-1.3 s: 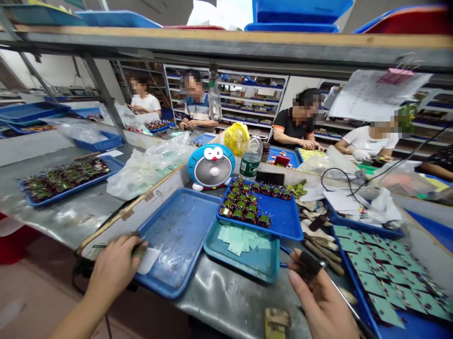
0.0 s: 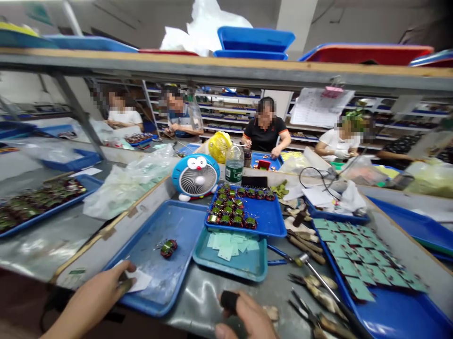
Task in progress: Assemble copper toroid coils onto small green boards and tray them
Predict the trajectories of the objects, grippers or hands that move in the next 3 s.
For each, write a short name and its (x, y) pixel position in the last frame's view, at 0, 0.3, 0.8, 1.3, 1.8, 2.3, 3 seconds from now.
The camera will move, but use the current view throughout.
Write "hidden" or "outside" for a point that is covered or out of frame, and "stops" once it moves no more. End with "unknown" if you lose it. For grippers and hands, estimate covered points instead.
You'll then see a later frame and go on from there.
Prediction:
white paper slip: hidden (148, 217) (164, 216) stops
copper toroid coil with green tape: (168, 249) (168, 249) (167, 250) (193, 263) (213, 275) (219, 284) (264, 200)

